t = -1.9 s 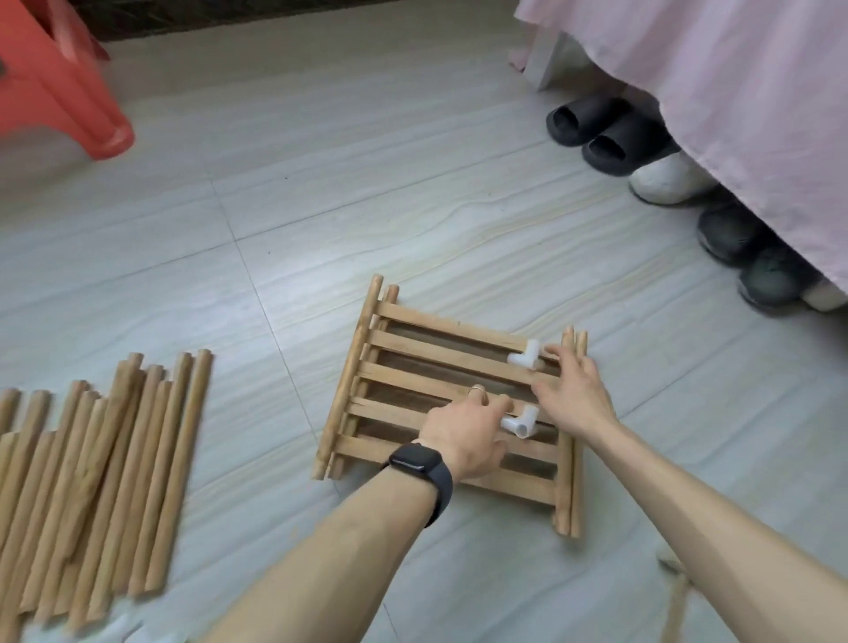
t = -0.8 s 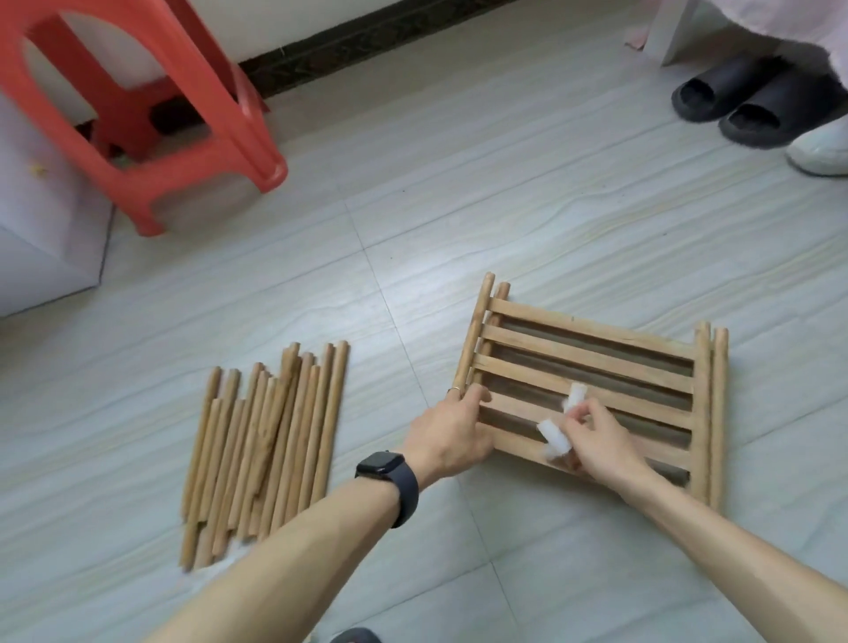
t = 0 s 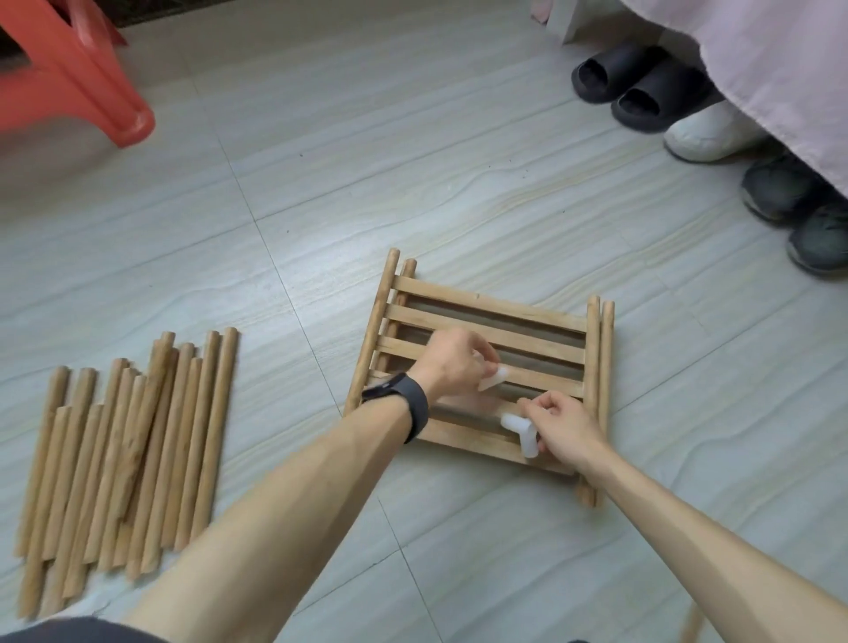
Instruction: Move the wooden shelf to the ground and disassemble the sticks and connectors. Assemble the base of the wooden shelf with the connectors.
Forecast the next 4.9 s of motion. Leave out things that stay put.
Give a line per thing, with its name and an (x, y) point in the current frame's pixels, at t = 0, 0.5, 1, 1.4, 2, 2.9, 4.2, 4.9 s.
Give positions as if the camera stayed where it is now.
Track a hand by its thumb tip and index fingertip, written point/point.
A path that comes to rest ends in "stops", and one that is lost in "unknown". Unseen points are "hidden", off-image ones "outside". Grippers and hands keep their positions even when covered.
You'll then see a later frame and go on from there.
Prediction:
slatted wooden shelf panel: (482, 370) (482, 370) (482, 370) (482, 370) (514, 364) (318, 318) (435, 400) (424, 414)
stack of slatted wooden panels: (493, 382) (493, 382) (493, 382) (493, 382) (520, 375) (580, 371) (700, 368) (651, 353)
white plastic connector: (522, 432) (310, 527) (213, 616) stops
white plastic connector: (493, 378) (192, 514) (172, 579) hidden hidden hidden hidden hidden
left hand: (497, 365)/(495, 362) (178, 532)/(192, 497) (111, 610)/(137, 568) (287, 452)/(299, 424) (413, 388)/(406, 392) (199, 352)/(204, 371) (322, 445)/(320, 438) (324, 457)/(314, 430)
right hand: (521, 395)/(529, 413) (289, 528)/(304, 520) (216, 612)/(211, 578) (373, 462)/(371, 443) (603, 425)/(649, 414) (441, 421)/(463, 372) (616, 436)/(619, 410) (515, 422)/(531, 377)

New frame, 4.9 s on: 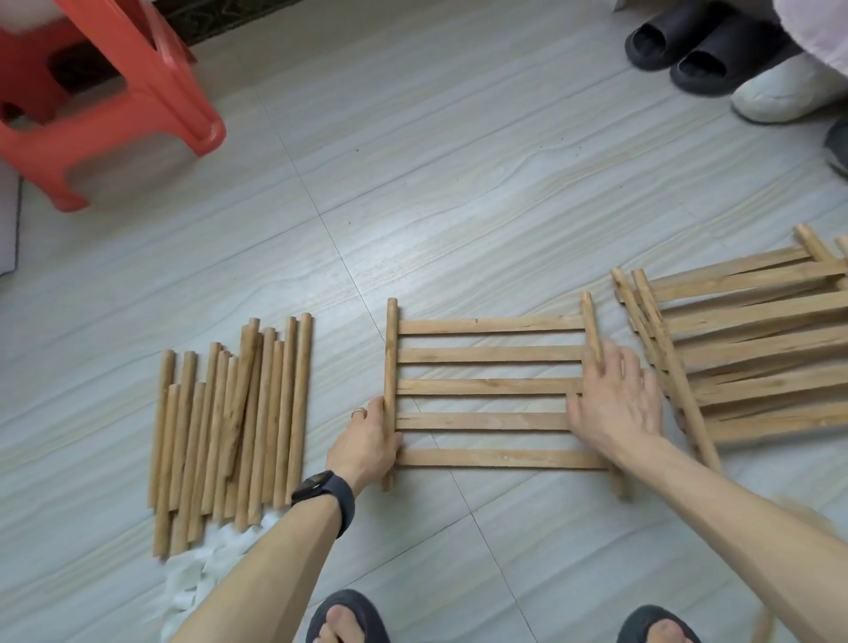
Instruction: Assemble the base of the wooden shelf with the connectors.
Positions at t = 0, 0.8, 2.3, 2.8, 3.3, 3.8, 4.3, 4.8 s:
slatted wooden shelf panel: (490, 387) (488, 393) (490, 387) (515, 441) stops
white plastic connector: hidden (283, 526) (439, 323) (446, 332) (421, 334) (412, 336) stops
left hand: (397, 428)/(386, 404) (279, 539)/(268, 518) (398, 330)/(377, 335) (412, 394)/(399, 367) (412, 397)/(396, 370) stops
right hand: (579, 396)/(595, 352) (293, 570)/(292, 537) (425, 331)/(442, 331) (435, 315)/(440, 326) (406, 321)/(411, 322) (395, 317)/(402, 328) (400, 328)/(398, 329) (401, 327)/(394, 325)

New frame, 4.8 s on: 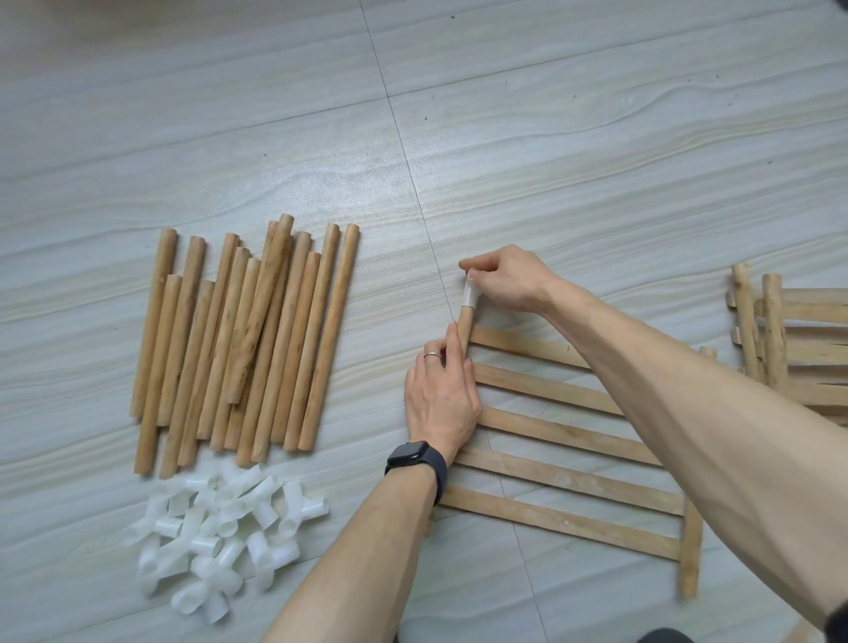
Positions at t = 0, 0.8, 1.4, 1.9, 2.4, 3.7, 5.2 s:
slatted wooden shelf panel: (578, 440) (578, 430) (570, 416) (569, 417) (567, 413) (599, 450) (542, 425)
white plastic connector: (299, 508) (299, 508) hidden hidden hidden (463, 345) (712, 330)
white plastic connector: (472, 288) (478, 281) (476, 268) (472, 268) (477, 263) (471, 268) (471, 268)
left hand: (464, 364)/(447, 328) (466, 354)/(451, 318) (461, 342)/(455, 276) (467, 341)/(452, 278) (465, 331)/(452, 268) (474, 310)/(463, 324) (554, 413)/(542, 353)
right hand: (473, 274)/(459, 267) (498, 273)/(486, 257) (487, 320)/(496, 257) (483, 334)/(488, 260) (483, 338)/(491, 268) (479, 392)/(464, 350) (710, 300)/(695, 318)

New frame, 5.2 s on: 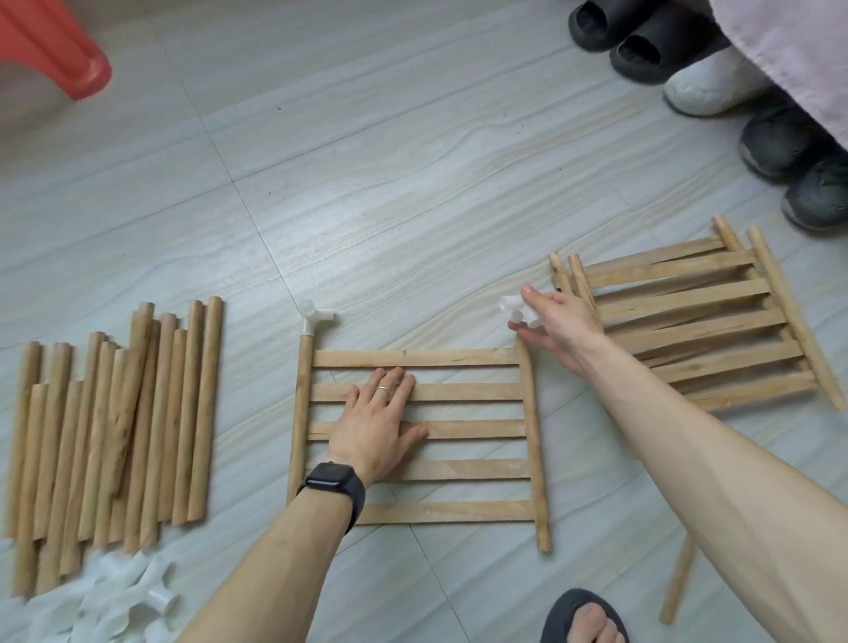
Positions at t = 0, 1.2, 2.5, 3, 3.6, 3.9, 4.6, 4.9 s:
slatted wooden shelf panel: (417, 431) (417, 430) (414, 431) (424, 399) (416, 399) (420, 363) stops
white plastic connector: (518, 312) (508, 312) (511, 311) (488, 270) stops
left hand: (426, 418)/(408, 367) (424, 420)/(407, 369) (425, 418)/(406, 369) (429, 390)/(409, 344) (189, 516)/(198, 502) (187, 635)/(187, 596) (284, 438)/(284, 435) (311, 445)/(308, 436)
right hand: (520, 288)/(520, 305) (512, 283)/(515, 292) (523, 307)/(535, 307) (526, 306)/(556, 273) (377, 477)/(328, 454) (383, 417)/(337, 396) (320, 439)/(328, 436) (314, 462)/(321, 460)

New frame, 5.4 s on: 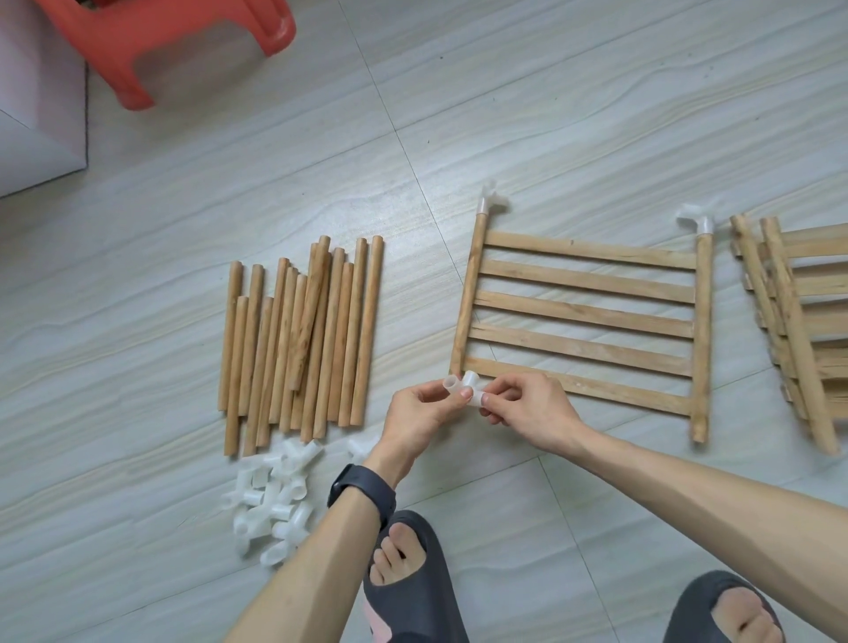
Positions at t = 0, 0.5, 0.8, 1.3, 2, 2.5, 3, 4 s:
slatted wooden shelf panel: (583, 314) (583, 314) (582, 315) (586, 317) (582, 309) (578, 297) stops
white plastic connector: (468, 388) (450, 409) (461, 418) (451, 411) (459, 404) (458, 391) stops
white plastic connector: hidden (357, 447) (357, 447) (357, 447) (357, 447) (448, 417) (567, 377) (665, 424)
left hand: (471, 387)/(469, 388) (464, 413)/(463, 416) (460, 412)/(463, 410) (448, 403)/(450, 396) (458, 397)/(455, 390) (382, 437)/(351, 435) (573, 351)/(554, 357) (647, 422)/(642, 442)
right hand: (479, 397)/(482, 405) (463, 421)/(461, 432) (506, 405)/(506, 371) (526, 380)/(500, 356) (533, 375)/(500, 357) (524, 375)/(506, 349) (595, 392)/(577, 383) (667, 413)/(647, 418)

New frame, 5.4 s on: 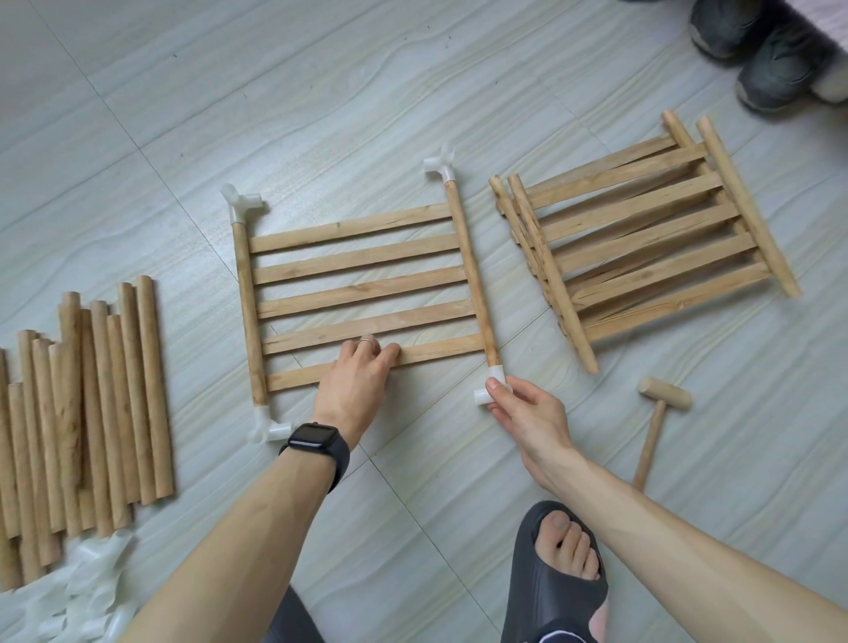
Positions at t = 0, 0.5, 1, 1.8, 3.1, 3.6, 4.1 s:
slatted wooden shelf panel: (363, 292) (358, 297) (359, 298) (368, 303) (362, 303) (360, 319) (359, 313)
white plastic connector: (492, 387) (489, 388) (493, 395) (493, 395) (474, 427) (507, 400) (499, 393)
left hand: (375, 362)/(389, 344) (372, 368)/(386, 352) (366, 371)/(386, 350) (359, 376)/(383, 353) (354, 377)/(381, 357) (406, 384)/(408, 364) (402, 381)/(404, 364)
right hand: (488, 382)/(496, 378) (492, 381)/(492, 381) (494, 414)/(496, 345) (516, 418)/(462, 355) (458, 444)/(474, 363) (499, 387)/(502, 395) (491, 386)/(506, 392)

